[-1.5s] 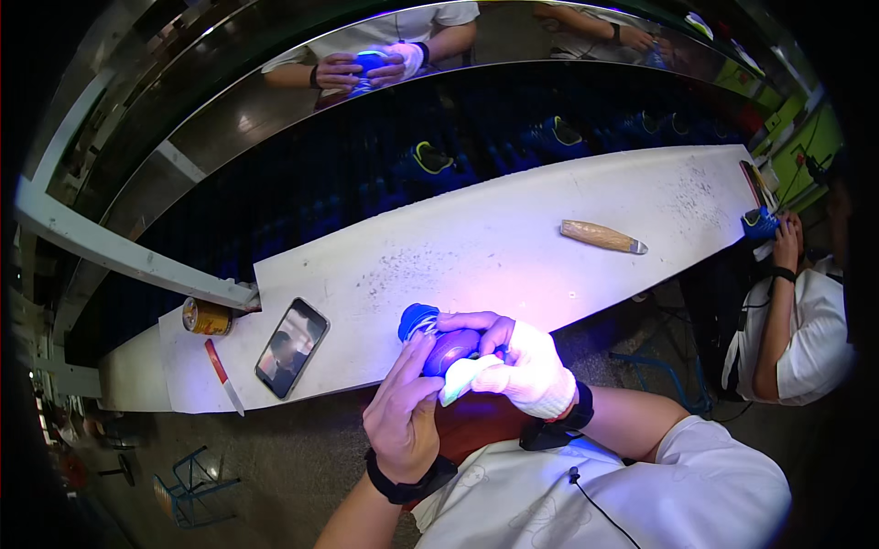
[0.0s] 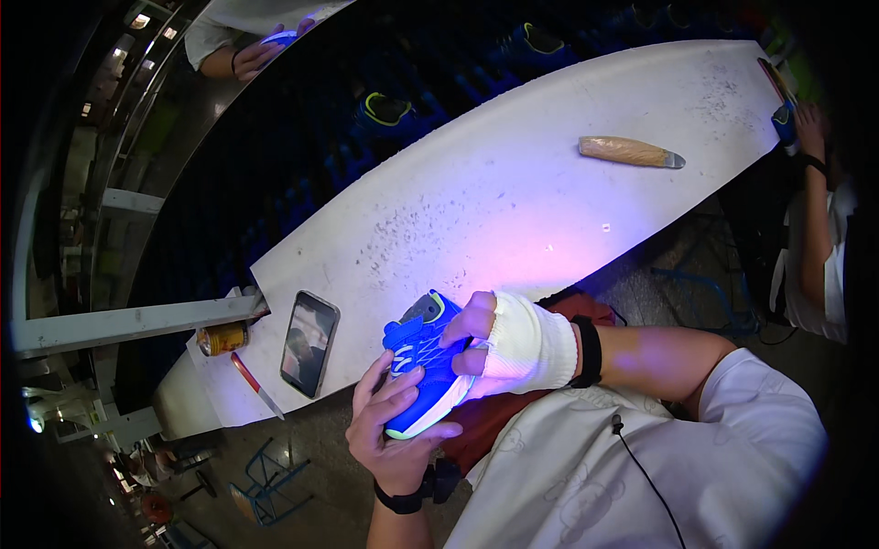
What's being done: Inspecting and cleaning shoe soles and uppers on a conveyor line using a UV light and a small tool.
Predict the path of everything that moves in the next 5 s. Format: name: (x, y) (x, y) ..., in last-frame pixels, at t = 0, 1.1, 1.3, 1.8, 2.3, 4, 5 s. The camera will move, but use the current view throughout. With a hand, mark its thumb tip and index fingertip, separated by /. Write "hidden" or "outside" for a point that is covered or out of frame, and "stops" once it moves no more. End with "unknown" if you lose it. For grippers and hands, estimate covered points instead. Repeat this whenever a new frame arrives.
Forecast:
blue shoe upper: (423, 360) (472, 334) (462, 348) (460, 331) (469, 311) (438, 284) (417, 385)
white and lime shoe sole: (439, 408) (539, 346) (540, 360) (539, 359) (542, 338) (441, 256) (477, 373)
left hand: (467, 425)/(414, 393) (504, 367)/(490, 320) (523, 366)/(494, 346) (539, 357)/(507, 368) (547, 342)/(510, 336) (498, 292)/(415, 280) (493, 371)/(438, 352)
right hand: (468, 397)/(470, 365) (542, 393)/(528, 303) (542, 408)/(522, 340) (524, 385)/(508, 325) (563, 357)/(554, 317) (418, 242)/(399, 261) (487, 372)/(458, 310)

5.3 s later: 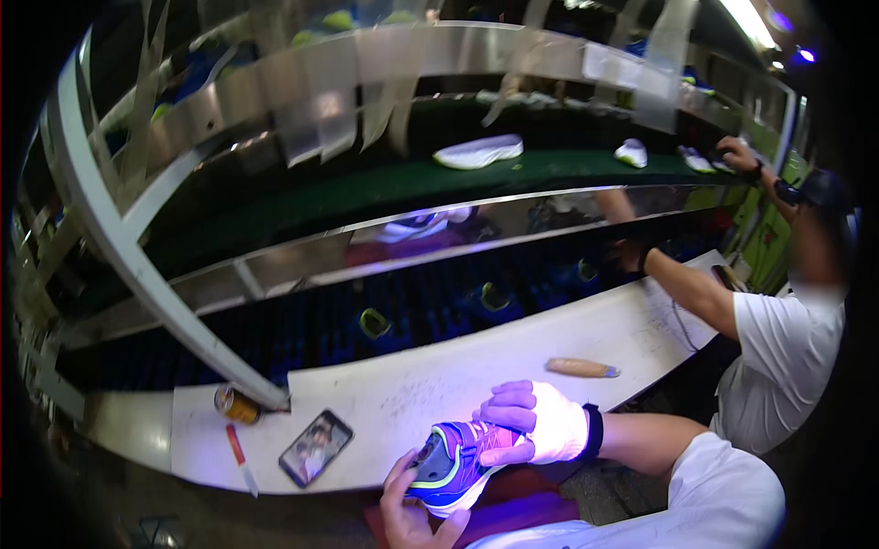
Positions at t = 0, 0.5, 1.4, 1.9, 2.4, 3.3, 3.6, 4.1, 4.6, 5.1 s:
blue shoe upper: (457, 460) (450, 0) hidden hidden hidden hidden hidden hidden hidden hidden
blue shoe upper: (374, 325) (374, 325) (422, 318) (444, 428) (444, 420) (450, 447) (449, 447) (445, 454) (448, 459) (463, 454)
white and lime shoe sole: (479, 151) (479, 151) (474, 172) (470, 189) (537, 427) (500, 474) (490, 473) (480, 475) (479, 481) (477, 488)
left hand: (471, 508)/(410, 463) (430, 496)/(391, 466) (407, 320)/(397, 321) (482, 485)/(495, 459) (467, 432)/(452, 405) (486, 465)/(468, 459) (475, 468)/(466, 463) (489, 486)/(463, 473) (486, 488)/(458, 480) (472, 498)/(444, 496)
right hand: (494, 449)/(485, 427) (473, 39)/(477, 24) (465, 165)/(479, 166) (505, 198)/(498, 180) (563, 412)/(564, 404) (510, 483)/(519, 461) (503, 474)/(510, 456) (495, 476)/(502, 462) (485, 489)/(498, 469) (479, 498)/(492, 478)

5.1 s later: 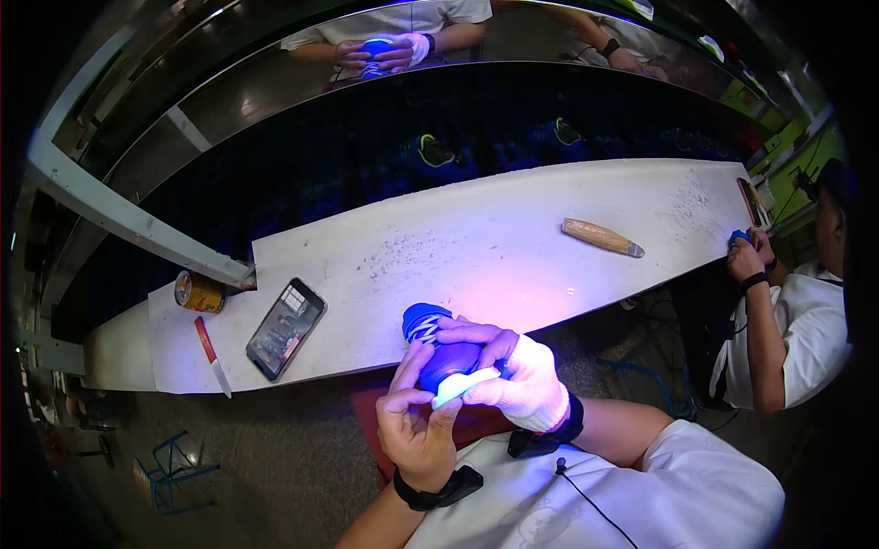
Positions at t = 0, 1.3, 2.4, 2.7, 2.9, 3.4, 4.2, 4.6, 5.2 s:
blue shoe upper: (439, 349) (435, 349) (394, 381) (389, 379) (401, 375) (481, 341) (485, 335) (512, 312) (432, 324)
white and lime shoe sole: (463, 386) (462, 388) (409, 410) (413, 404) (431, 398) (510, 381) (514, 384) (539, 336) (463, 298)
left hand: (457, 399)/(423, 394) (453, 396)/(444, 371) (407, 421)/(374, 389) (410, 409)/(360, 362) (417, 408)/(374, 357) (484, 392)/(471, 360) (510, 387)/(477, 375) (526, 356)/(502, 328) (474, 353)/(426, 300)
right hand: (466, 401)/(481, 373) (454, 407)/(485, 379) (425, 409)/(432, 368) (414, 404)/(424, 380) (422, 407)/(442, 380) (501, 424)/(499, 358) (501, 415)/(501, 369) (567, 324)/(552, 304) (438, 322)/(432, 291)

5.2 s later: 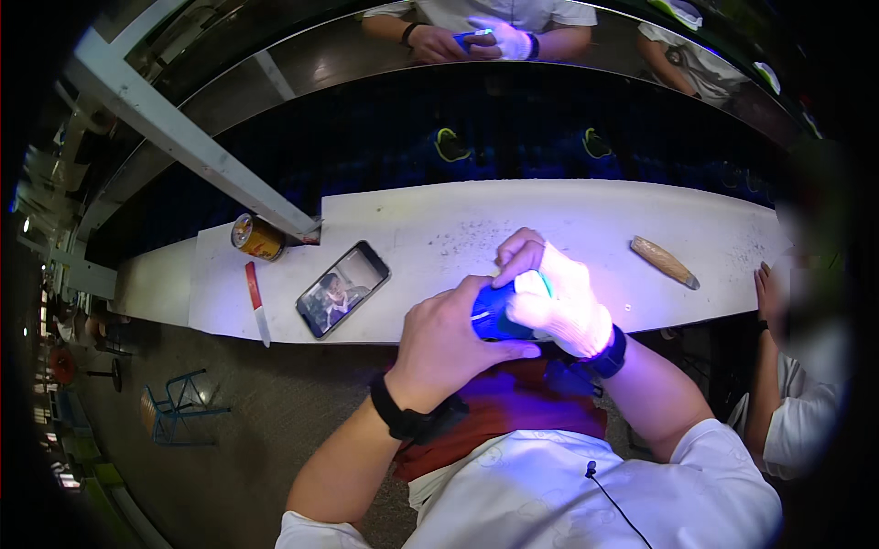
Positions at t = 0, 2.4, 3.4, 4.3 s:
blue shoe upper: (450, 145) (450, 145) (512, 296) (514, 298)
white and lime shoe sole: (683, 11) hidden outside (608, 304)
left hand: (530, 348)/(493, 287) (434, 342)/(406, 308) (472, 316)/(490, 267) (525, 312)/(507, 274)
right hand: (506, 311)/(504, 280) outside outside (642, 298)/(637, 296)

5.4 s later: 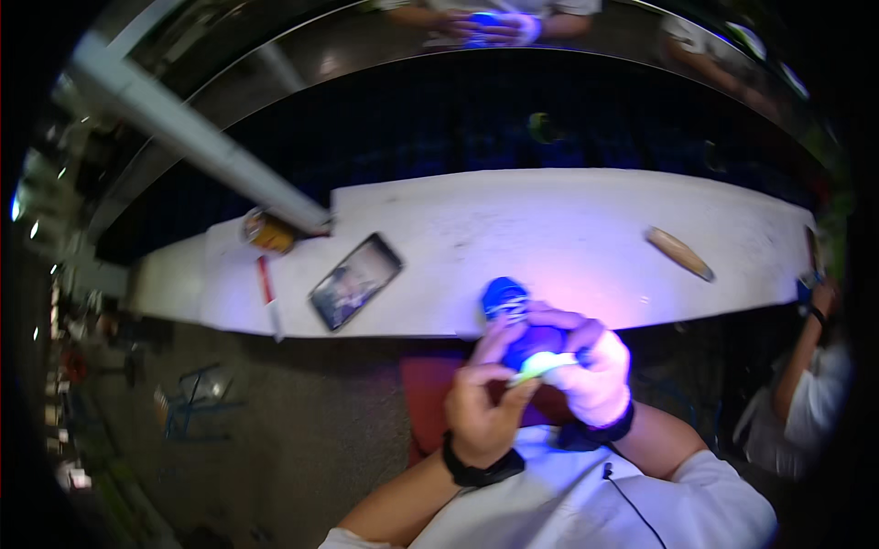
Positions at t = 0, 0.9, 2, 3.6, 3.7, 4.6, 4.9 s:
blue shoe upper: (522, 327) (501, 321) (473, 336) (532, 305) (528, 298) (568, 251) (613, 274)
white and lime shoe sole: (541, 366) (490, 377) (475, 380) (582, 304) (580, 295) (557, 253) (595, 281)
left hand: (536, 377)/(505, 368) (442, 371)/(458, 358) (461, 376)/(426, 317) (542, 346)/(535, 268) (555, 338)/(533, 265) (564, 295)/(509, 261) (583, 330)/(548, 289)
right hand: (543, 374)/(565, 357) (502, 386)/(521, 357) (473, 374)/(498, 358) (588, 307)/(565, 261) (546, 352)/(543, 260) (552, 210)/(526, 229) (612, 237)/(541, 247)

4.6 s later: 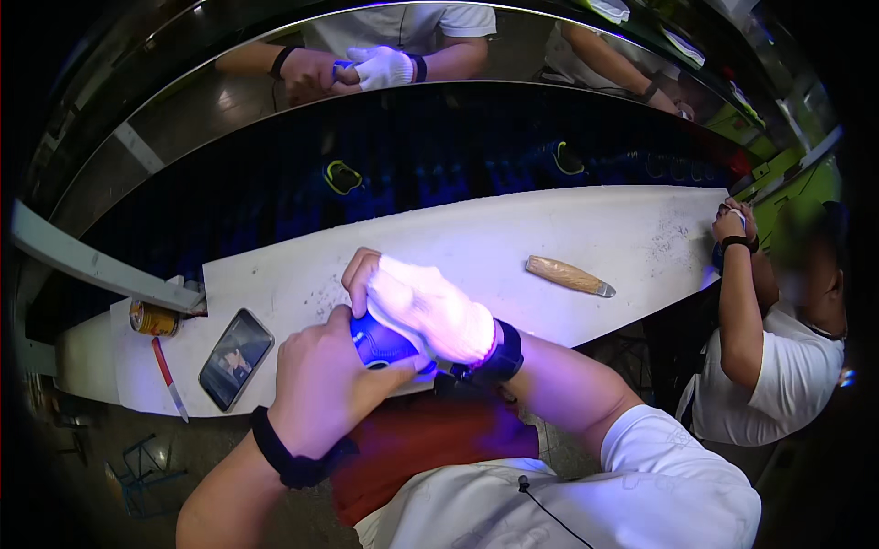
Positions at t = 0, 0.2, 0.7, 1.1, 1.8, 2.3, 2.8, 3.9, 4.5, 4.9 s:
blue shoe upper: (385, 343) (432, 367) (382, 412) (356, 402) hidden hidden hidden hidden hidden hidden
white and lime shoe sole: (398, 323) (445, 345) (399, 447) (383, 426) hidden hidden hidden hidden hidden hidden
blue shoe upper: (341, 178) (341, 178) (341, 178) (341, 178) (341, 178) (317, 176) (335, 191) (380, 371) (390, 402) (389, 409)
white and lime shoe sole: (608, 8) (608, 8) (608, 8) (608, 8) (608, 8) hidden hidden (487, 358) (410, 432) (407, 442)
left hand: (418, 360)/(358, 331) (449, 389)/(399, 358) (411, 468)/(353, 403) (364, 435)/(320, 402) (358, 430)/(313, 372) (345, 207)/(316, 174) (334, 199)/(315, 191) (380, 388)/(356, 363) (400, 455)/(368, 441) (397, 461)/(358, 443)
right hand: (372, 289)/(358, 306) (445, 307)/(377, 322) (417, 430)/(406, 354) (405, 421)/(390, 364) unknown

